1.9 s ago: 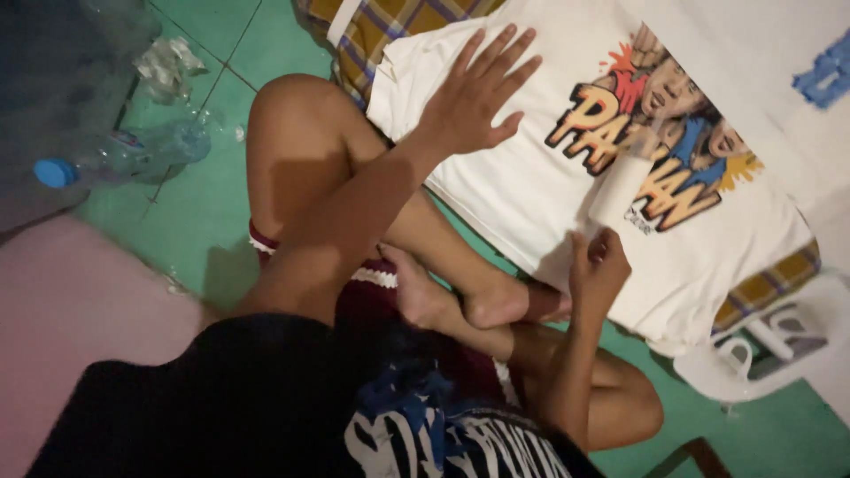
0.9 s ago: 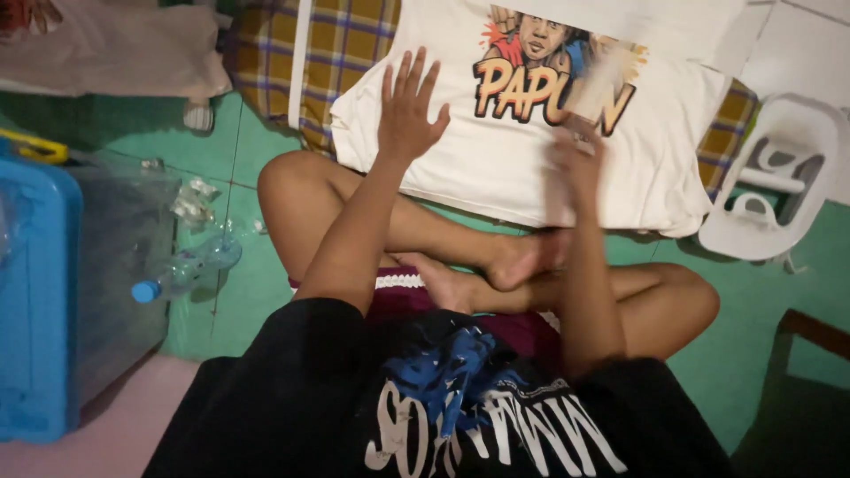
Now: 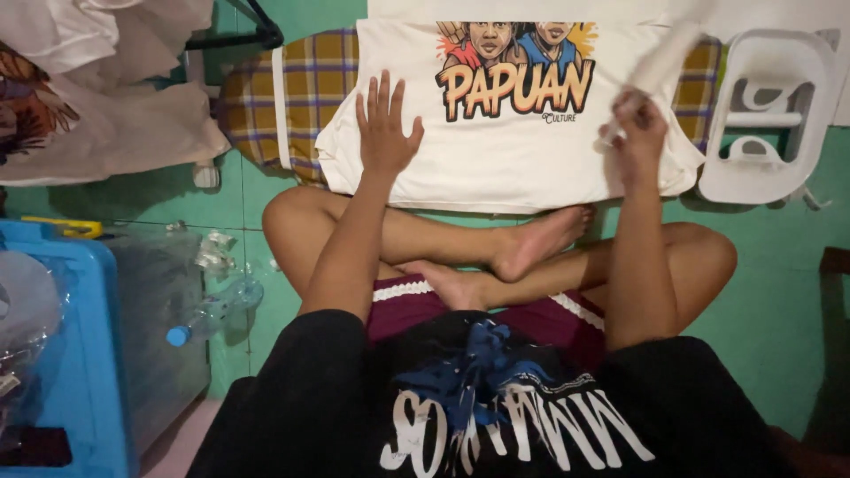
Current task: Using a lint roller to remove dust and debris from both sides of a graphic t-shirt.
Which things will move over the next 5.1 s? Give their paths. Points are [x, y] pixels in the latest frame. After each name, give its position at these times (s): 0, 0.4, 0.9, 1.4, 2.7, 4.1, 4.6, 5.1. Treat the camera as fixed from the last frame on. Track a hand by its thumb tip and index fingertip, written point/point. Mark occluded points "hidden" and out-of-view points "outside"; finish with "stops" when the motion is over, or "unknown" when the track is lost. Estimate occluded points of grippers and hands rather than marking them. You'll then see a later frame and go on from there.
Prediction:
white lint roller with clear handle: [657, 69] [472, 64] [635, 83] [509, 96] [468, 106] [446, 82] [592, 78] [549, 85]
left hand: [418, 119]/[402, 81] [463, 96]/[448, 42] [460, 117]/[444, 48] [434, 163]/[403, 94] [413, 176]/[378, 97] [432, 132]/[419, 90] stops
right hand: [613, 108]/[620, 97] [468, 119]/[467, 105] [608, 131]/[611, 116] [504, 156]/[505, 138] [477, 157]/[477, 139] [447, 126]/[450, 111] [568, 125]/[575, 111] [536, 133]/[541, 123]

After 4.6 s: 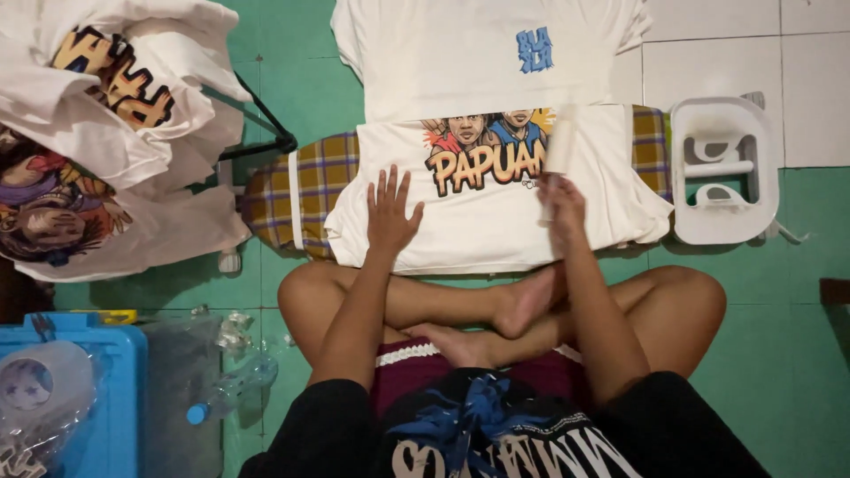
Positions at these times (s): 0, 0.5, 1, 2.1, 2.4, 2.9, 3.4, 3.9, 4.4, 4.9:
white lint roller with clear handle: [559, 149] [524, 158] [459, 165] [432, 169] [527, 157] [494, 162] [500, 159] [589, 148] [568, 100] [575, 143]
right hand: [546, 188]/[550, 176] [519, 198]/[523, 189] [468, 200]/[468, 190] [440, 203]/[441, 193] [519, 199]/[524, 189] [488, 205]/[495, 190] [501, 202]/[503, 195] [571, 192]/[576, 178] [562, 132]/[565, 128] [567, 182]/[575, 176]

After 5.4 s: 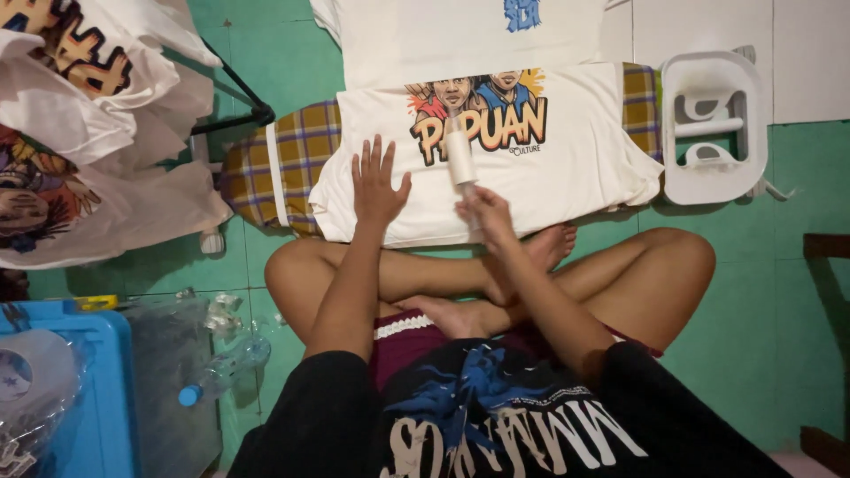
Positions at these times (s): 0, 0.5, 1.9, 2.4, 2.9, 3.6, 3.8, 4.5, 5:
white lint roller with clear handle: [460, 158] [596, 141] [589, 87] [596, 89] [599, 89] [453, 105] [368, 149] [439, 105] [594, 89]
left hand: [409, 174]/[393, 144] [406, 173]/[391, 144] [435, 142]/[416, 118] [481, 119]/[458, 78] [424, 110]/[403, 77] [361, 162]/[341, 131] [361, 163]/[344, 136] [366, 158]/[348, 131] [414, 134]/[393, 99]
right hand: [470, 194]/[470, 188] [579, 180]/[585, 171] [580, 129]/[579, 120] [583, 126]/[581, 120] [588, 128]/[585, 121] [461, 150]/[462, 143] [401, 169]/[405, 164] [443, 144]/[449, 141] [592, 128]/[591, 127]

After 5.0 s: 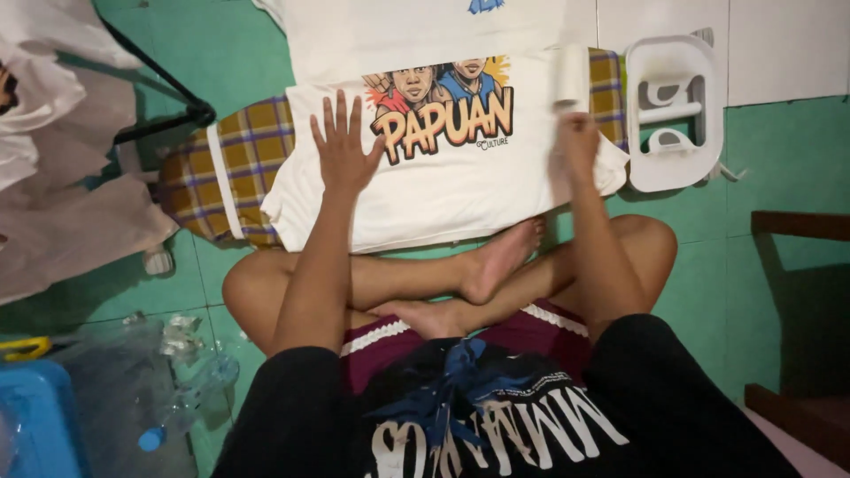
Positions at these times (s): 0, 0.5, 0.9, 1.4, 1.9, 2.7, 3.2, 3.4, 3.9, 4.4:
white lint roller with clear handle: [568, 77] [631, 30] [621, 30] [613, 134] [623, 136] [395, 189] [376, 182] [363, 159] [371, 200] [359, 159]
left hand: [385, 135]/[358, 96] [387, 136]/[362, 97] [387, 134]/[361, 96] [388, 144]/[359, 101] [368, 217]/[332, 158] [349, 249]/[320, 170] [348, 250]/[305, 168] [349, 250]/[297, 168] [344, 244]/[283, 176] [344, 243]/[284, 177]
right hand: [567, 119]/[565, 117] [592, 61]/[604, 61] [593, 44]/[613, 56] [585, 174]/[601, 180] [594, 179]/[614, 176] [442, 191]/[433, 185] [421, 179]/[413, 178] [414, 162]/[401, 161] [420, 194]/[408, 189] unknown

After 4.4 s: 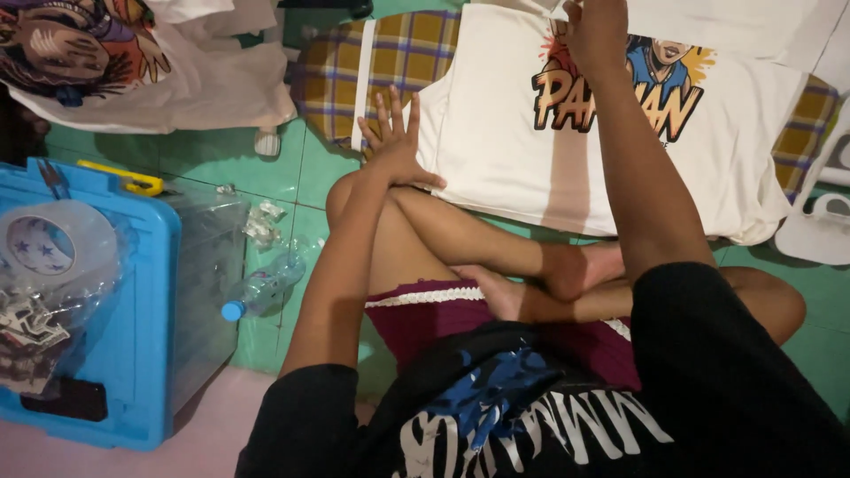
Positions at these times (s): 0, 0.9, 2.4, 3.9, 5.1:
white lint roller with clear handle: [497, 103] [513, 2] [544, 11] [519, 82] [615, 172]
left hand: [447, 184]/[414, 95] [446, 156]/[413, 94] [443, 176]/[416, 93] [442, 175]/[412, 89] [452, 167]/[413, 86]

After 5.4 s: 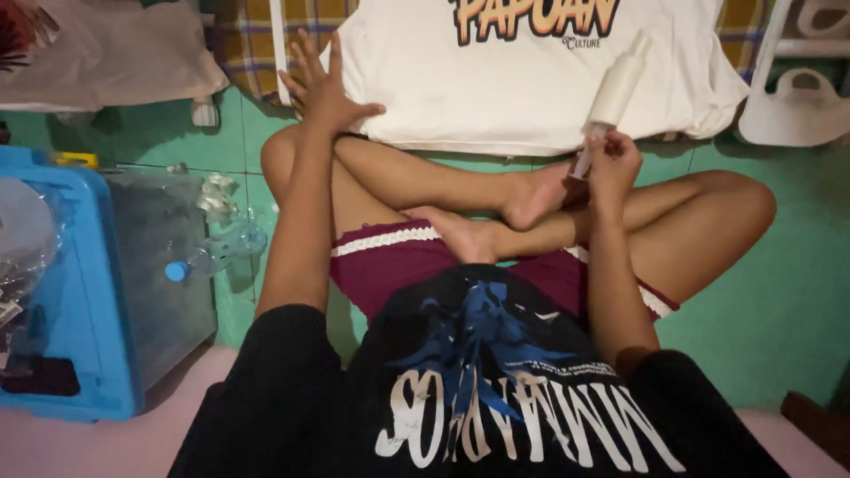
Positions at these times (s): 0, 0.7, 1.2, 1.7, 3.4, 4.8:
white lint roller with clear handle: [615, 93] [441, 45] [619, 26] outside [598, 28] [570, 49]
left hand: [387, 109]/[335, 31] [417, 65]/[412, 27] [415, 64]/[409, 23] [426, 20]/[416, 1] [445, 56]/[427, 12] [366, 25]/[349, 23]
right hand: [593, 134]/[601, 133] [446, 92]/[454, 84] [599, 93]/[607, 87] [510, 58]/[513, 48] [587, 67]/[590, 65] [585, 80]/[588, 66]

